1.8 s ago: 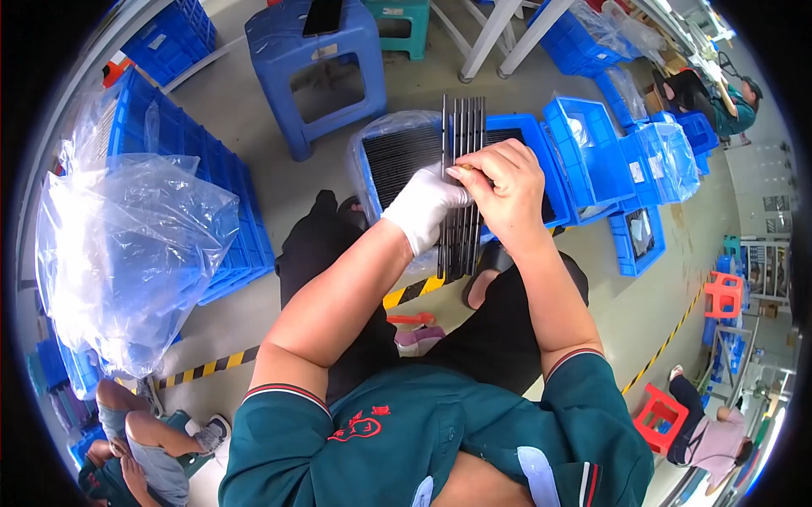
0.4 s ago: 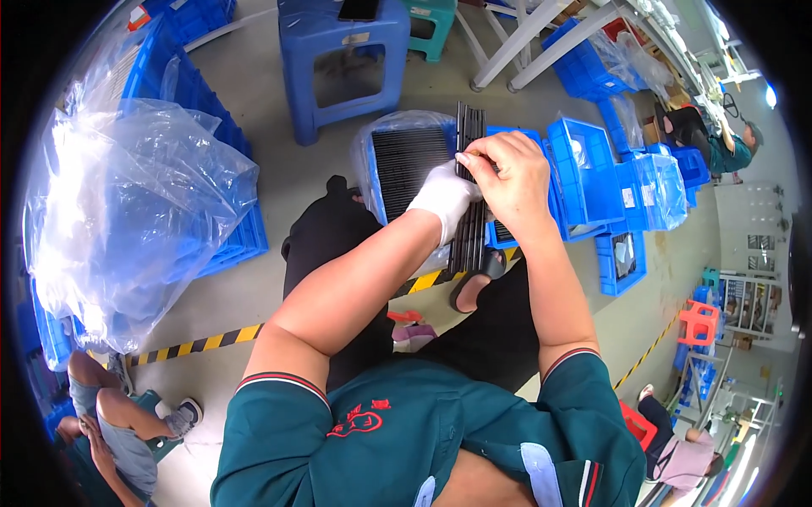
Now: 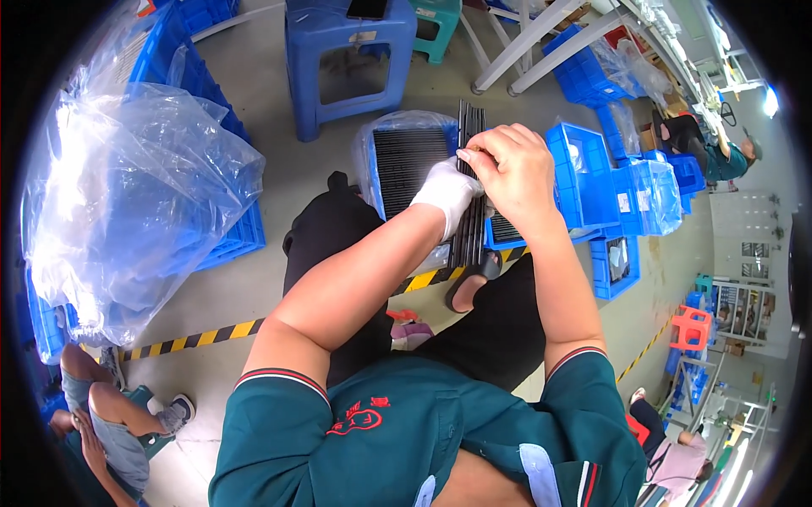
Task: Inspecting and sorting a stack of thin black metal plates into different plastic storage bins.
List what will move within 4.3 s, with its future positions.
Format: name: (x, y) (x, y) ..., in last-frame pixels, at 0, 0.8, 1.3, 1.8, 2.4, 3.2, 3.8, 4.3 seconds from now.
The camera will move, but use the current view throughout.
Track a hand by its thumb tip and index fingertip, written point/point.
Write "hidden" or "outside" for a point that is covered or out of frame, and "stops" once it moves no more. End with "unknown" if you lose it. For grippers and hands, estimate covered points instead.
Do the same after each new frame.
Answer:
bundle of thin black metal plates: (469, 188) (474, 185) (477, 186) (471, 185) (450, 167) stops
small thin metal pick tool: hidden hidden hidden (519, 149) (486, 173) (490, 172) hidden hidden
left hand: (486, 178)/(483, 172) (483, 169)/(490, 167) (493, 185)/(496, 176) (489, 173)/(493, 166) (456, 137)/(468, 137) stops
right hand: (467, 154)/(478, 151) (468, 159)/(474, 153) (475, 164)/(483, 160) (525, 149)/(537, 150) (492, 175)/(497, 171) (494, 174)/(504, 172) (480, 180)/(489, 176) (483, 179)/(492, 175)

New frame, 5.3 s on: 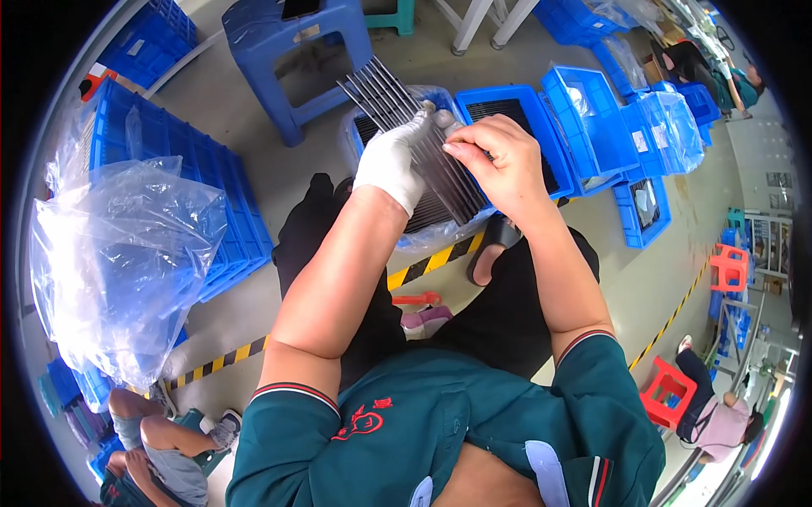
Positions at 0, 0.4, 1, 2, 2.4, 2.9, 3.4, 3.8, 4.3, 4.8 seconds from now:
right hand: (450, 147)/(458, 143) (446, 161)/(449, 154) (444, 150)/(451, 142) (448, 153)/(449, 144) (442, 160)/(449, 153) (439, 161)/(449, 157) (436, 157)/(448, 149) (433, 167)/(438, 159) (438, 159)/(444, 151) (432, 167)/(437, 159)

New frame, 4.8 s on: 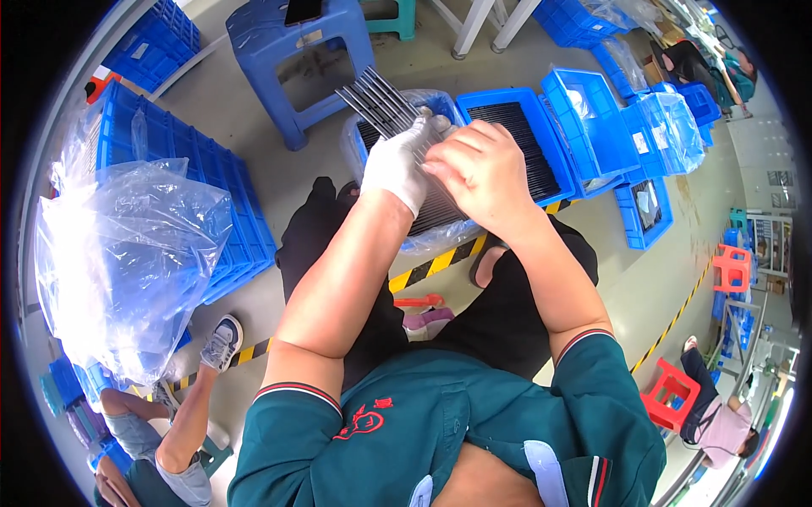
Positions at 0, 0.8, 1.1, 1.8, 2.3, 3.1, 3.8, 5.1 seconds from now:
bundle of thin black metal plates: (414, 146) (442, 162) (476, 173) (490, 155) (502, 158) hidden hidden hidden
small thin metal pick tool: hidden hidden (540, 269) (618, 263) (619, 250) (623, 260) (618, 279) (553, 267)
left hand: (421, 114)/(434, 118) (447, 134)/(453, 137) (494, 157)/(493, 163) (495, 151)/(490, 146) (510, 149)/(503, 136) (508, 159)/(509, 156) (468, 154)/(465, 146) (398, 168)/(397, 151)
right hand: (433, 169)/(438, 161) (522, 183)/(528, 178) (543, 272)/(551, 264) (627, 271)/(622, 263) (628, 257)/(623, 251) (631, 268)/(625, 260) (622, 284)/(618, 276) (554, 276)/(556, 261)

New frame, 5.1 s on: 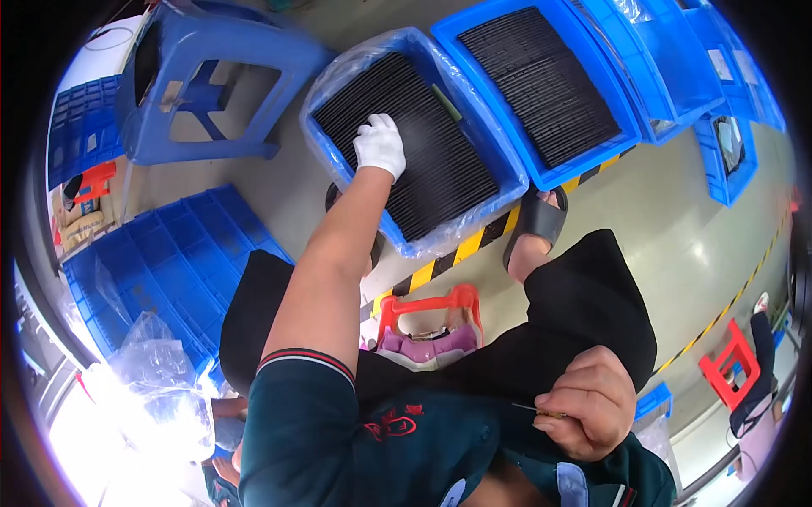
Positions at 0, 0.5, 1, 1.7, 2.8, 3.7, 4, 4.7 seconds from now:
bundle of thin black metal plates: hidden hidden (387, 130) (406, 139) (381, 421) (258, 282) (242, 259) (329, 364)
small thin metal pick tool: (533, 409) (537, 408) (527, 412) (519, 396) hidden (360, 229) (344, 226) hidden
left hand: (386, 144)/(379, 122) (386, 120)/(383, 120) (390, 124)/(386, 122) (413, 158)/(420, 147) (392, 441)/(422, 405) (182, 242)/(180, 246) (208, 260)/(200, 197) (334, 389)/(381, 328)
right hand: (529, 422)/(541, 401) (531, 423)/(543, 399) (522, 427)/(535, 402) (520, 399)/(534, 391) (241, 362)/(245, 332) (451, 227)/(409, 213) (393, 221)/(371, 218) (263, 267)/(267, 191)

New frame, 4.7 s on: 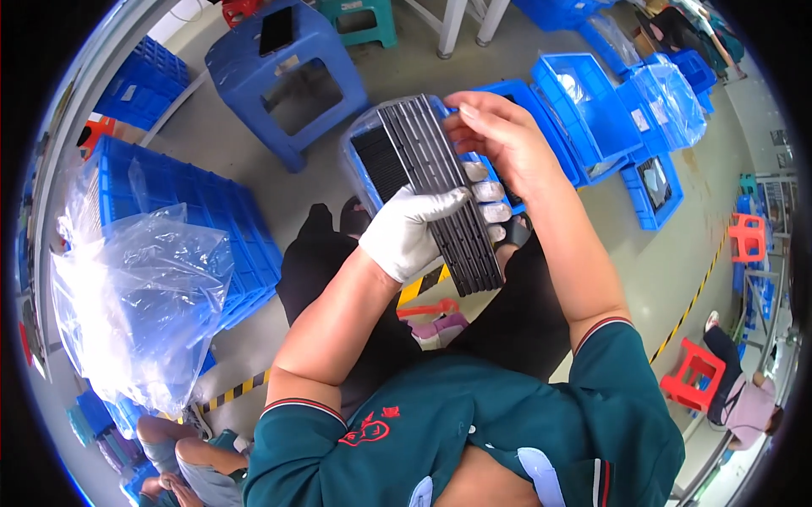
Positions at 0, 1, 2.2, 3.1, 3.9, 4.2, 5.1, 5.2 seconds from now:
bundle of thin black metal plates: (444, 194) (475, 215) (473, 217) (466, 212) (463, 209) (457, 202) (431, 185) (432, 186)
left hand: (461, 187)/(481, 169) (494, 221)/(513, 200) (493, 220)/(511, 202) (486, 216)/(499, 196) (487, 215)/(499, 189) (484, 205)/(493, 183) (455, 177)/(461, 159) (454, 178)/(459, 159)
right hand: (464, 108)/(446, 101) (446, 152)/(438, 129) (447, 150)/(439, 130) (453, 140)/(445, 120) (460, 134)/(456, 117) (479, 104)/(469, 96) (454, 146)/(451, 134) (451, 153)/(451, 141)

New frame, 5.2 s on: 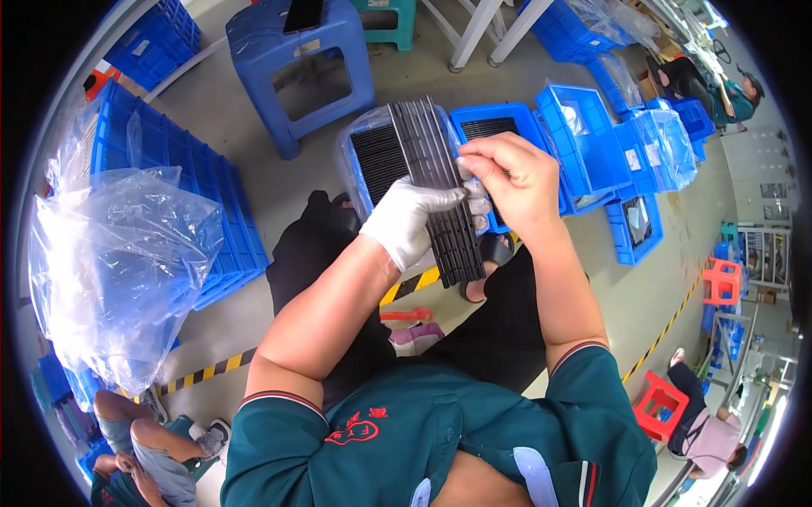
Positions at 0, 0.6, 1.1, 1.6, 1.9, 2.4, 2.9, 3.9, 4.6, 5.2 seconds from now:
bundle of thin black metal plates: (439, 191) (440, 190) (440, 188) (444, 189) (444, 185) (442, 186) (444, 177) (444, 176) (437, 176) (438, 176)
small thin metal pick tool: (455, 161) (456, 165) (447, 168) hidden hidden hidden hidden (464, 139) (447, 149) (439, 152)
left hand: (463, 187)/(469, 170) (459, 187)/(467, 172) (459, 186)/(467, 172) (459, 189)/(464, 175) (465, 184)/(466, 163) (462, 187)/(461, 165) (460, 181)/(460, 154) (461, 169)/(468, 150) (458, 168)/(459, 150) (459, 171)/(459, 154)
right hand: (466, 162)/(468, 151) (468, 162)/(473, 155) (460, 162)/(464, 153) (457, 170)/(463, 164) (464, 167)/(466, 157) (450, 164)/(460, 161) (446, 159)/(460, 153) (475, 135)/(481, 130) (455, 148)/(464, 143) (451, 152)/(456, 145)

